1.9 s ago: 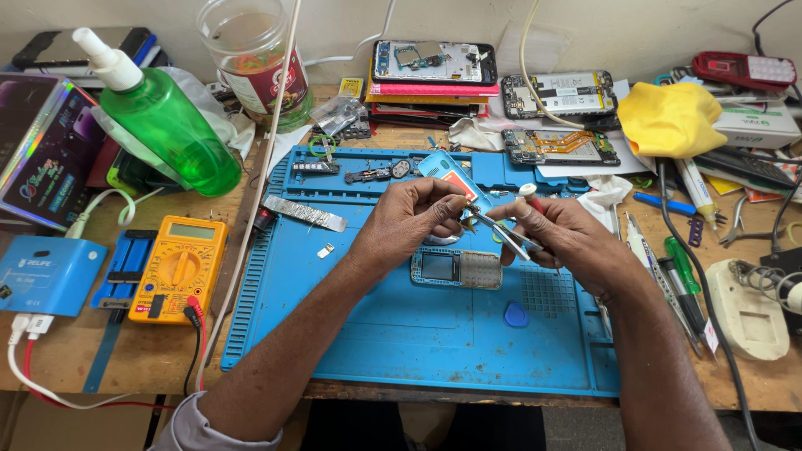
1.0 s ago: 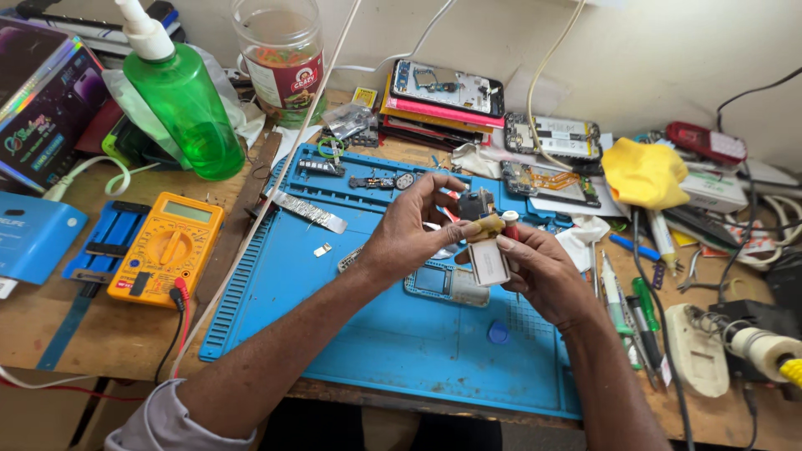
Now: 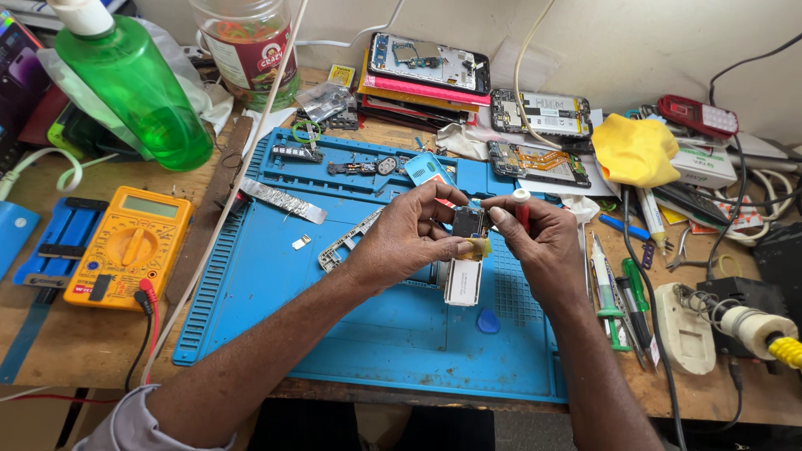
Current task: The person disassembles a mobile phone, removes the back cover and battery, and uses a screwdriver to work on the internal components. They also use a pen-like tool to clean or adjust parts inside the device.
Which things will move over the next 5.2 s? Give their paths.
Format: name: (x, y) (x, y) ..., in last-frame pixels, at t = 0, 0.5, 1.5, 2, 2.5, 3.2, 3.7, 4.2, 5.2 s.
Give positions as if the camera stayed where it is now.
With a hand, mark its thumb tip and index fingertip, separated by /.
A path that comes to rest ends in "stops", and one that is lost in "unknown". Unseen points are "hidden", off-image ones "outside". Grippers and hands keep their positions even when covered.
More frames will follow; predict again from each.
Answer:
phone circuit board with attached display: (467, 252) (467, 255) (464, 240) (471, 240) (468, 242) (405, 224) (439, 193) (453, 204) (422, 182)
red screwdriver with white cap: (521, 214) (525, 210) (513, 214) (508, 216) (504, 217) (449, 193) (506, 178) (519, 176) (627, 179)
left hand: (470, 245)/(468, 206) (471, 250)/(472, 212) (465, 234)/(458, 193) (479, 246)/(470, 206) (481, 256)/(469, 214) (385, 216)/(382, 189) (409, 185)/(400, 175) (431, 194)/(430, 168) (418, 180)/(422, 151)
right hand: (493, 213)/(484, 206) (496, 215)/(488, 212) (489, 220)/(479, 218) (487, 220)/(481, 221) (481, 219)/(474, 224) (425, 212)/(418, 205) (482, 188)/(477, 170) (495, 184)/(493, 167) (630, 192)/(597, 171)

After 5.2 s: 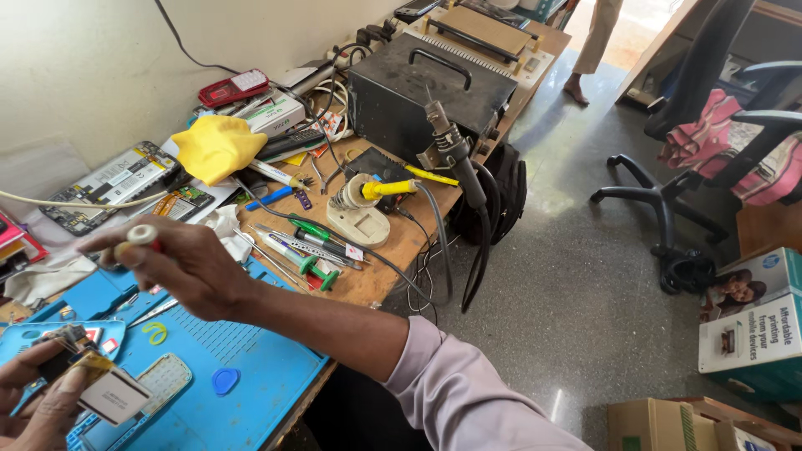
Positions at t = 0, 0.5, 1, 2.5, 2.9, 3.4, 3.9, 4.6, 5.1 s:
phone circuit board with attached display: (92, 371) (88, 362) (105, 354) (120, 389) (128, 384) (133, 383) (133, 383) (123, 386) (124, 387)
red screwdriver with white cap: (135, 244) (360, 262) (404, 272) (158, 293) (162, 291) (171, 291) (172, 292) (171, 294) (169, 299)
left hand: (77, 379)/(52, 355) (70, 356)/(55, 342) (91, 353)/(72, 339) (108, 385)/(98, 354) (111, 378)/(110, 349) (112, 376)/(114, 347) (114, 377)/(113, 348) (112, 380)/(104, 352) (116, 378)/(105, 353)
right hand: (139, 255)/(115, 259) (252, 188)/(247, 157) (330, 225)/(342, 187) (133, 306)/(134, 300) (136, 305)/(136, 295) (146, 307)/(143, 298) (147, 306)/(144, 297) (148, 308)/(145, 299) (147, 313)/(142, 306)

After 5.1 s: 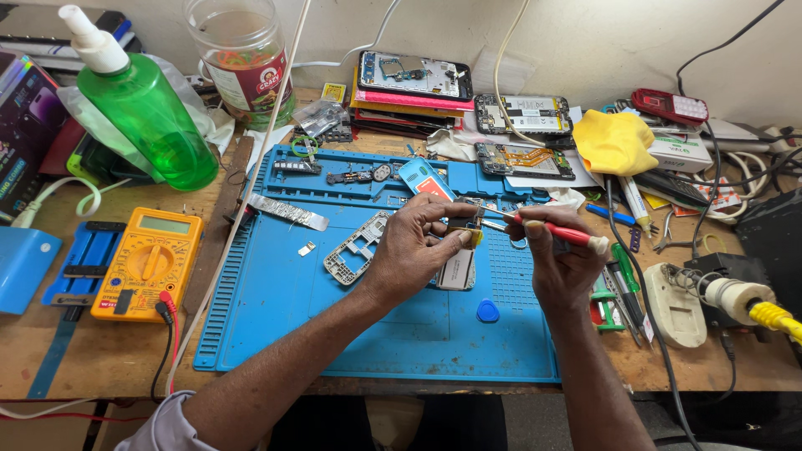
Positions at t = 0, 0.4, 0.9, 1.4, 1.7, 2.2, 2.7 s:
red screwdriver with white cap: (553, 229) (559, 225) (544, 225) (571, 215) (556, 211) (512, 218) (502, 217)
left hand: (467, 237)/(475, 214) (468, 233)/(474, 212) (466, 232)/(469, 213) (464, 231)/(470, 208) (468, 235)/(471, 205) (454, 209)/(465, 204) (444, 207)/(450, 190)
right hand: (533, 223)/(528, 213) (540, 216)/(536, 206) (521, 218)/(517, 208) (558, 205)/(554, 191) (536, 199)/(531, 184) (487, 221)/(488, 204) (466, 239)/(481, 204)

